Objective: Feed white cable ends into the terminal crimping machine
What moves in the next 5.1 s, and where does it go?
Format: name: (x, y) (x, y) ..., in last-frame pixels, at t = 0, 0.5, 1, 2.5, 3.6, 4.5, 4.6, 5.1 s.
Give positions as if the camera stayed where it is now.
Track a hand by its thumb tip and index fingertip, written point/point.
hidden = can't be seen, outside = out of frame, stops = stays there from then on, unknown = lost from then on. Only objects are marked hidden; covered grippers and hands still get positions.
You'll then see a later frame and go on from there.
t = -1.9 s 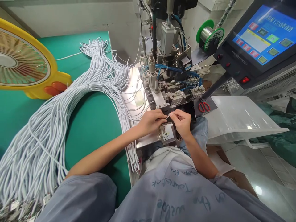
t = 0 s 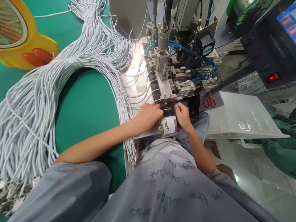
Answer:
white cable: (166, 110) (166, 110) (163, 109) (155, 91) stops
white cable: hidden hidden hidden (160, 145) (174, 114) (171, 113) stops
left hand: (154, 114)/(155, 117) (153, 113)/(155, 117) (154, 112)/(156, 114) (173, 128)/(170, 129) (170, 111)/(172, 114) (169, 110)/(171, 113) (168, 110)/(171, 113) (168, 111)/(168, 115)
right hand: (174, 105)/(172, 110) (176, 105)/(172, 109) (167, 122)/(165, 126) (155, 139)/(153, 139) (172, 110)/(172, 110) (172, 107)/(171, 110) stops

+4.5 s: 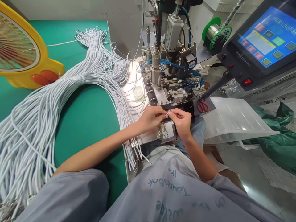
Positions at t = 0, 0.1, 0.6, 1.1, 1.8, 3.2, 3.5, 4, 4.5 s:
white cable: (167, 113) (167, 114) (167, 114) (167, 116) (166, 114) (157, 111) (152, 99) stops
white cable: hidden hidden hidden hidden hidden (145, 140) (153, 139) (171, 114) (169, 113)
left hand: (166, 115)/(168, 117) (166, 115)/(169, 118) (166, 116)/(166, 119) (167, 117)/(168, 119) (158, 119)/(164, 117) (149, 115)/(152, 115) (162, 118)/(160, 122) (168, 116)/(170, 117) (165, 113)/(169, 117)
right hand: (169, 112)/(168, 115) (168, 114)/(167, 116) (169, 113)/(167, 114) (170, 113)/(167, 115) (168, 114)/(168, 115) (151, 142)/(150, 139) (157, 142)/(153, 139) (173, 113)/(174, 113) (171, 114)/(169, 114)

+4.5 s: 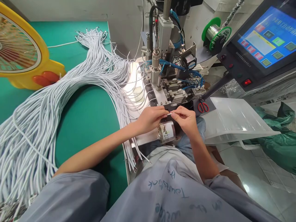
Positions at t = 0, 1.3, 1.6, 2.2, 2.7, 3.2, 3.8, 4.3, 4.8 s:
white cable: (169, 114) (167, 115) (167, 116) (166, 115) (166, 115) (162, 116) (157, 111) (152, 100) (152, 100)
white cable: hidden hidden hidden hidden hidden hidden (137, 148) (172, 121) (172, 115)
left hand: (165, 114)/(168, 117) (164, 113)/(163, 117) (166, 119)/(166, 122) (159, 118)/(164, 117) (161, 118)/(163, 118) (152, 118)/(153, 122) (151, 116)/(153, 118) (174, 122)/(176, 121) (171, 118)/(174, 119)
right hand: (171, 114)/(169, 115) (169, 114)/(171, 120) (170, 113)/(168, 118) (168, 114)/(168, 116) (168, 113)/(168, 114) (173, 112)/(173, 116) (142, 151)/(136, 145) (172, 123)/(172, 122) (174, 116)/(172, 118)

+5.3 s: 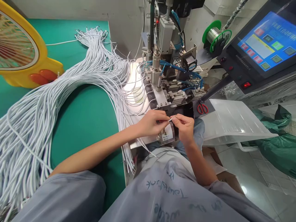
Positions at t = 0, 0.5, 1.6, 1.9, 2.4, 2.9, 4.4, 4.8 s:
white cable: (170, 120) (168, 118) (165, 116) (163, 117) (156, 111) (152, 101) stops
white cable: hidden hidden hidden hidden (148, 141) (168, 127) (167, 116) (167, 115)
left hand: (170, 121)/(172, 124) (163, 119)/(166, 122) (159, 120)/(163, 119) (151, 121)/(152, 126) (150, 118)/(151, 118) (170, 122)/(166, 126) (160, 115)/(163, 118) (161, 119)/(161, 122)
right hand: (172, 118)/(168, 119) (170, 116)/(168, 119) (167, 113)/(167, 116) (166, 113)/(169, 118) (151, 146)/(150, 143) (167, 133)/(166, 131) (169, 115)/(169, 120) (170, 115)/(168, 117)

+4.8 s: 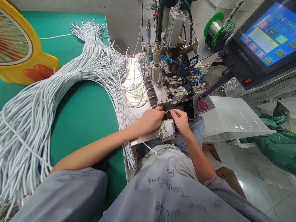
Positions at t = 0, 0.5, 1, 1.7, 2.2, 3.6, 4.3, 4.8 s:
white cable: (167, 112) (166, 112) (166, 113) (157, 108) (152, 97) stops
white cable: (149, 147) (149, 147) (149, 147) (149, 147) (173, 122) (171, 114) (167, 113) (166, 112)
left hand: (162, 115)/(162, 119) (158, 116)/(164, 115) (159, 116)/(163, 116) (149, 114)/(152, 112) (172, 121)/(173, 119) (168, 116)/(168, 120) (157, 115)/(160, 118) (158, 115)/(159, 117)
right hand: (171, 112)/(168, 113) (167, 112)/(168, 114) (167, 110)/(168, 112) (167, 126)/(166, 127) (172, 123)/(174, 124) (173, 114)/(169, 117) (171, 112)/(168, 114) (167, 111)/(168, 113)

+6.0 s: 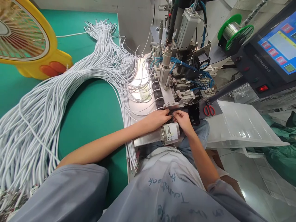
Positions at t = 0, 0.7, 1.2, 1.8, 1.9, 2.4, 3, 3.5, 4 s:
white cable: (172, 115) (169, 115) (168, 120) (161, 112) (161, 111) (158, 101) stops
white cable: hidden hidden hidden (134, 157) (134, 156) (168, 140) (148, 141) (168, 140) (172, 120)
left hand: (166, 118)/(168, 119) (167, 120)/(168, 119) (161, 123)/(162, 126) (156, 116)/(157, 117) (156, 116)/(157, 117) (177, 127)/(171, 129) (168, 110)/(167, 115) (173, 132)/(168, 138) (170, 120)/(172, 123)
right hand: (172, 114)/(172, 115) (173, 114)/(173, 116) (172, 117)/(173, 121) (130, 159)/(134, 162) (131, 159)/(134, 161) (163, 140)/(165, 147) (152, 148)/(152, 147) (166, 143)/(165, 148) (172, 121)/(172, 121)

